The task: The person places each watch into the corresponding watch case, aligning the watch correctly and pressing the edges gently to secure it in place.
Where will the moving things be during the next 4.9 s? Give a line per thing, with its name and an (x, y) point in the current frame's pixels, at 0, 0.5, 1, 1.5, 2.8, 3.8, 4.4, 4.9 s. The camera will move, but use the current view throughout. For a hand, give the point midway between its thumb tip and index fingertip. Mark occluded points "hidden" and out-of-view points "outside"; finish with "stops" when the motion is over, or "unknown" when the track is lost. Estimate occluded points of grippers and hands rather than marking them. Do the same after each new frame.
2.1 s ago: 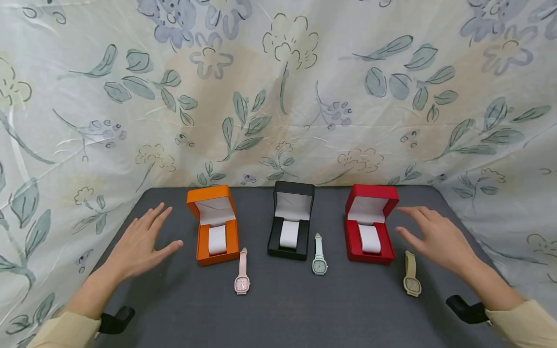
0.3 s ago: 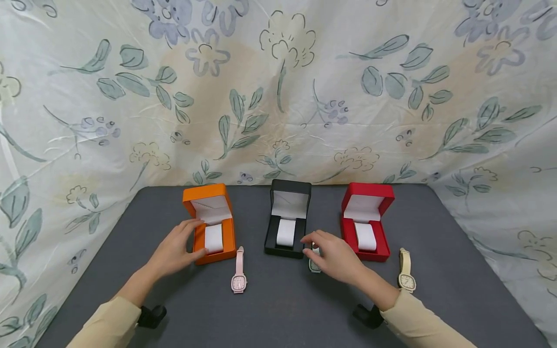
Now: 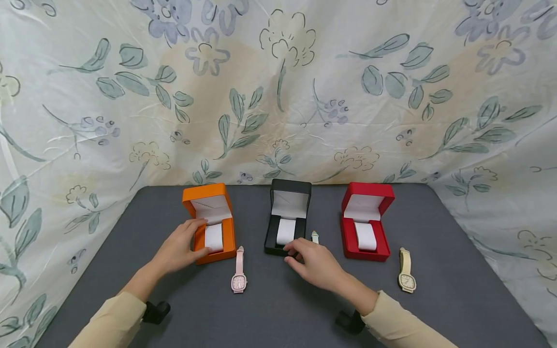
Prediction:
pink watch: (238, 281) (238, 281) (238, 281) (238, 281) (239, 269) (266, 257) (283, 253) (297, 245)
white watch cushion: (214, 238) (214, 238) (214, 238) (214, 237) (212, 233) (216, 237) (233, 243) (256, 246)
left hand: (210, 237) (213, 237) (215, 237) (215, 238) (214, 234) (218, 238) (236, 244) (259, 247)
right hand: (287, 257) (264, 272) (247, 277) (244, 284) (245, 270) (270, 258) (288, 254) (302, 245)

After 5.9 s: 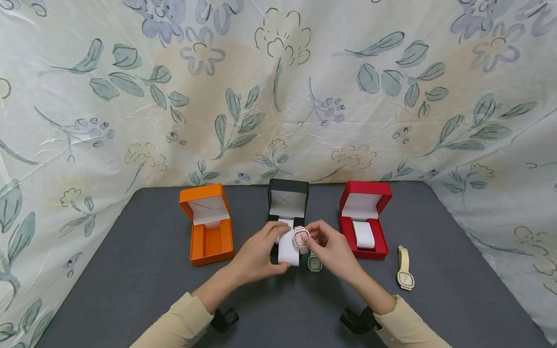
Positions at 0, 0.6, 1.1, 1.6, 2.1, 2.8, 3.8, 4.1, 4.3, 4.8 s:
right hand: (306, 237) (306, 242) (303, 247) (302, 251) (301, 250) (301, 253) (298, 254) (299, 243) stops

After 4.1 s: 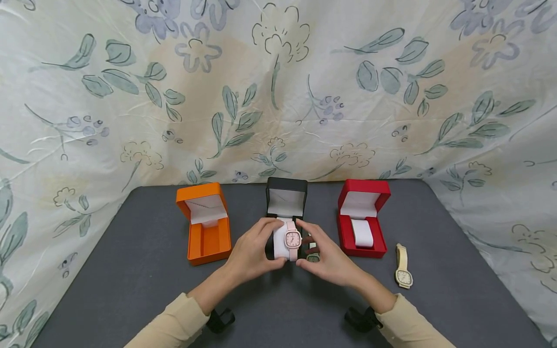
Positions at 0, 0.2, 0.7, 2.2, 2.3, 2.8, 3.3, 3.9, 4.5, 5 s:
pink watch: (293, 240) (295, 241) (295, 243) (297, 243) (297, 242) (296, 243) (295, 242) (291, 241) (286, 242) (279, 244)
white watch cushion: (285, 242) (286, 243) (287, 244) (294, 246) (294, 246) (295, 247) (294, 246) (290, 243) (285, 244) (278, 247)
left hand: (286, 242) (288, 243) (290, 244) (292, 248) (292, 247) (293, 247) (293, 246) (288, 245) (284, 245) (277, 249)
right hand: (298, 243) (297, 243) (296, 243) (297, 244) (297, 245) (295, 246) (295, 246) (296, 244) (291, 244) (284, 247)

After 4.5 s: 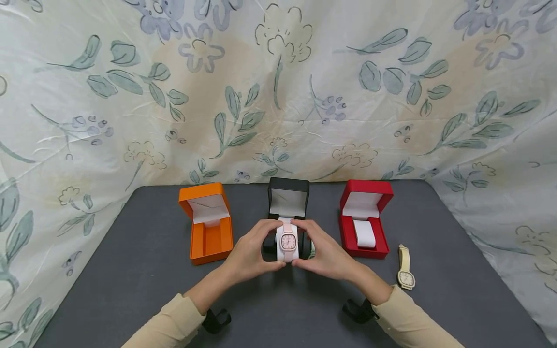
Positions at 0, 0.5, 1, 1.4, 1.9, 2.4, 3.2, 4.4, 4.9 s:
pink watch: (288, 242) (281, 244) (265, 243) (250, 238) (234, 236) (220, 230) (211, 228) stops
white watch cushion: (287, 244) (280, 247) (264, 245) (249, 242) (233, 239) (219, 234) (211, 233) stops
left hand: (286, 245) (279, 248) (262, 248) (247, 245) (231, 242) (217, 236) (208, 234) stops
right hand: (293, 244) (286, 247) (270, 245) (255, 241) (240, 237) (226, 232) (216, 231) stops

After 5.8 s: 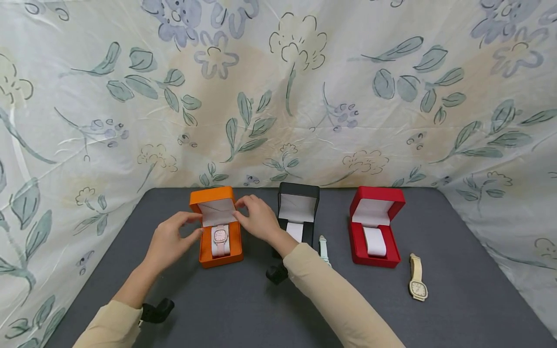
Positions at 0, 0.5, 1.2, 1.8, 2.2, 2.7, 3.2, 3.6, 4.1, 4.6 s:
orange watch case: (218, 228) (218, 228) (217, 228) (218, 229) (218, 233) (219, 237) stops
left hand: (201, 225) (188, 202) (195, 194) (197, 201) (198, 211) (201, 219) (202, 235) (204, 242) (204, 250) (203, 254)
right hand: (235, 211) (234, 194) (229, 191) (230, 199) (228, 207) (229, 216) (231, 230) (232, 236) (233, 245) (233, 248)

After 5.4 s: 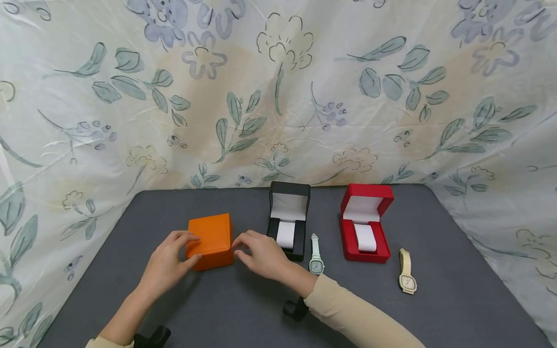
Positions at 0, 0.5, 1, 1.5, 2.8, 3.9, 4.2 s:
left hand: (201, 249) (225, 243) (248, 245) (271, 245) (287, 236) stops
right hand: (235, 251) (247, 248) (281, 241) (310, 242) (323, 260) (318, 266) (320, 264)

